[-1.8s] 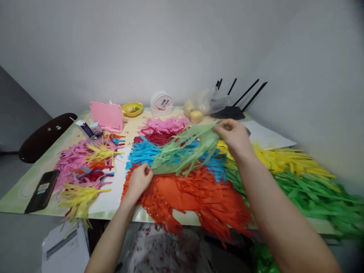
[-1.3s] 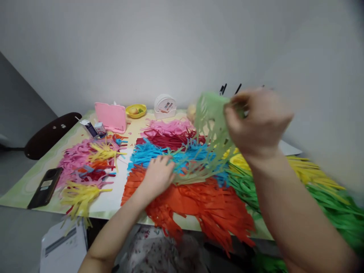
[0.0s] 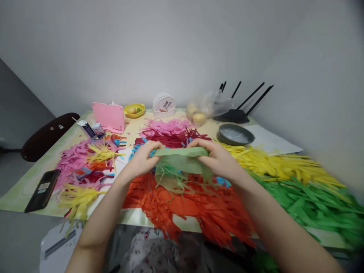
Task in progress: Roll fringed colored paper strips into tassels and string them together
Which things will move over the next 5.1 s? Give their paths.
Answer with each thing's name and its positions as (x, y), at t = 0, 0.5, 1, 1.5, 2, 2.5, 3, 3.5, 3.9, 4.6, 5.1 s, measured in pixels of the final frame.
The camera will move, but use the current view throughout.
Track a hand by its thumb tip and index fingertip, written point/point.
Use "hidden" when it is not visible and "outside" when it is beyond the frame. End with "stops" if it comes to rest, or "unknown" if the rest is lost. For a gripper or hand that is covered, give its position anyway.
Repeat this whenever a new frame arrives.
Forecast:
light green fringed paper sheet (tassel): (181, 158) (178, 162) (178, 177) (178, 179) (178, 181) (177, 184) (178, 185) (178, 183) (177, 185) (176, 185) (173, 185)
left hand: (158, 156)/(165, 156) (153, 162)/(163, 164) (169, 179)/(163, 180) (167, 179)/(162, 183) (163, 181)/(168, 179) (164, 182)/(161, 186) (165, 184)/(163, 184) (162, 182)/(166, 183) (165, 185)/(162, 182) (164, 184)/(169, 182) (158, 184)/(158, 188)
right hand: (197, 158)/(188, 155) (197, 162)/(194, 169) (205, 177)/(188, 186) (183, 181)/(190, 185) (192, 183)/(189, 182) (195, 186)/(194, 191) (192, 186)/(193, 187) (193, 186)/(188, 186) (190, 187)/(185, 183) (189, 185)/(185, 183) (190, 188)/(184, 192)

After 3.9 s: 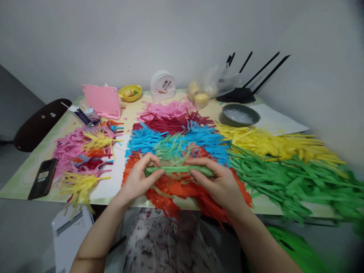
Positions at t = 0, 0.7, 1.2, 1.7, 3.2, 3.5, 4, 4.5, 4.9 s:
light green fringed paper sheet (tassel): (176, 169) (176, 169) (173, 169) (171, 173) (149, 135) (157, 138) (157, 144) (159, 156) (166, 166)
left hand: (164, 169)/(161, 167) (163, 168)/(168, 167) (156, 169)/(157, 173) (167, 171)/(169, 173) (142, 116)/(144, 121) (151, 121)/(152, 129) (157, 125)/(157, 126) (163, 147)/(165, 149) (163, 158)/(165, 160)
right hand: (190, 171)/(185, 166) (189, 168)/(185, 167) (190, 172)/(184, 176) (186, 181)/(176, 183) (230, 109)/(232, 107) (228, 116)/(229, 115) (224, 103)/(222, 105) (170, 147)/(169, 148) (168, 154)/(167, 158)

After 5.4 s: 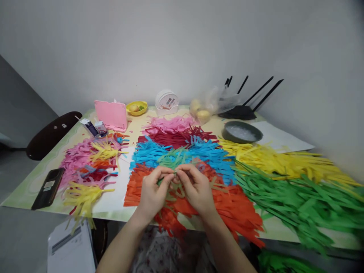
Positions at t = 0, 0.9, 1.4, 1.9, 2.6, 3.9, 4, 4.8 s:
light green fringed paper sheet (tassel): (172, 184) (171, 191) (169, 187) (109, 195) (105, 146) (104, 155) stops
light green fringed paper sheet (tassel): (175, 159) (175, 159) (175, 159) (175, 159) (175, 159) (169, 159) (171, 161) (182, 164)
left hand: (173, 175)/(174, 176) (177, 180)/(173, 181) (172, 179)/(172, 176) (103, 179)/(101, 175) (118, 153)/(119, 153) (168, 166)/(170, 153) (169, 165)/(169, 165) (157, 161)/(162, 164)
right hand: (178, 171)/(175, 175) (175, 175)/(176, 181) (181, 170)/(184, 181) (176, 181)/(171, 178) (194, 183)/(192, 183) (184, 162)/(182, 165) (184, 164)/(181, 165) (203, 164)/(204, 170)

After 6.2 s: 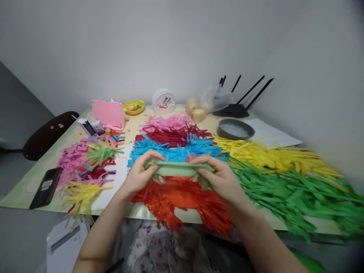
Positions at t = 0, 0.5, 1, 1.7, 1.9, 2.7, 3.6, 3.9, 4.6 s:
light green fringed paper sheet (tassel): (176, 169) (176, 174) (177, 174) (175, 178) (175, 177) (175, 176) (181, 176) (177, 178) (177, 153)
left hand: (161, 164)/(161, 162) (162, 172)/(159, 182) (165, 174)/(161, 175) (163, 177)/(161, 183) (165, 178)/(165, 174) (164, 178)/(167, 179) (169, 174)/(172, 177) (165, 177)/(177, 175) (171, 150)/(175, 145)
right hand: (192, 167)/(189, 166) (192, 173)/(192, 179) (189, 177)/(192, 178) (192, 180)/(189, 183) (189, 180)/(184, 172) (189, 180)/(186, 179) (193, 179)/(181, 172) (173, 177)/(171, 181) (178, 148)/(174, 148)

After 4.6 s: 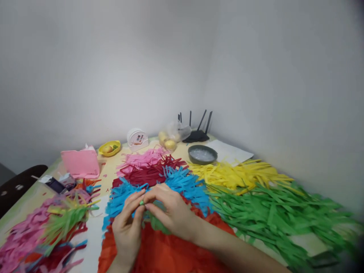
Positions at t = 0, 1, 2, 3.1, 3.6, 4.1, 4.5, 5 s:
light green fringed paper sheet (tassel): (147, 212) (130, 211) (125, 243) (140, 264) (132, 262) outside outside hidden
left hand: (142, 206)/(145, 199) (131, 192)/(132, 192) (138, 227)/(141, 228) (146, 238)/(147, 238) (145, 239)/(147, 239) outside outside unknown
right hand: (145, 206)/(142, 207) (196, 153)/(197, 151) (141, 218)/(144, 224) (147, 236)/(150, 234) (148, 226)/(156, 234) (140, 248)/(142, 239) (202, 261)/(202, 251) outside

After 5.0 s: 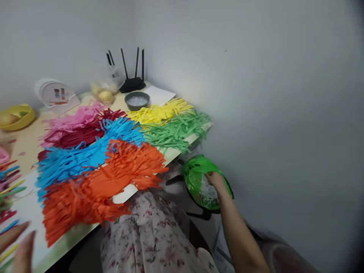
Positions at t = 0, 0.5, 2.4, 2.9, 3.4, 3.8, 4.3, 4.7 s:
thin white string: hidden hidden (82, 225) (131, 235) (198, 249) (79, 215) (52, 221) (59, 206)
right hand: (203, 168)/(205, 166) (210, 167)/(212, 172) (196, 164)/(189, 168) unknown

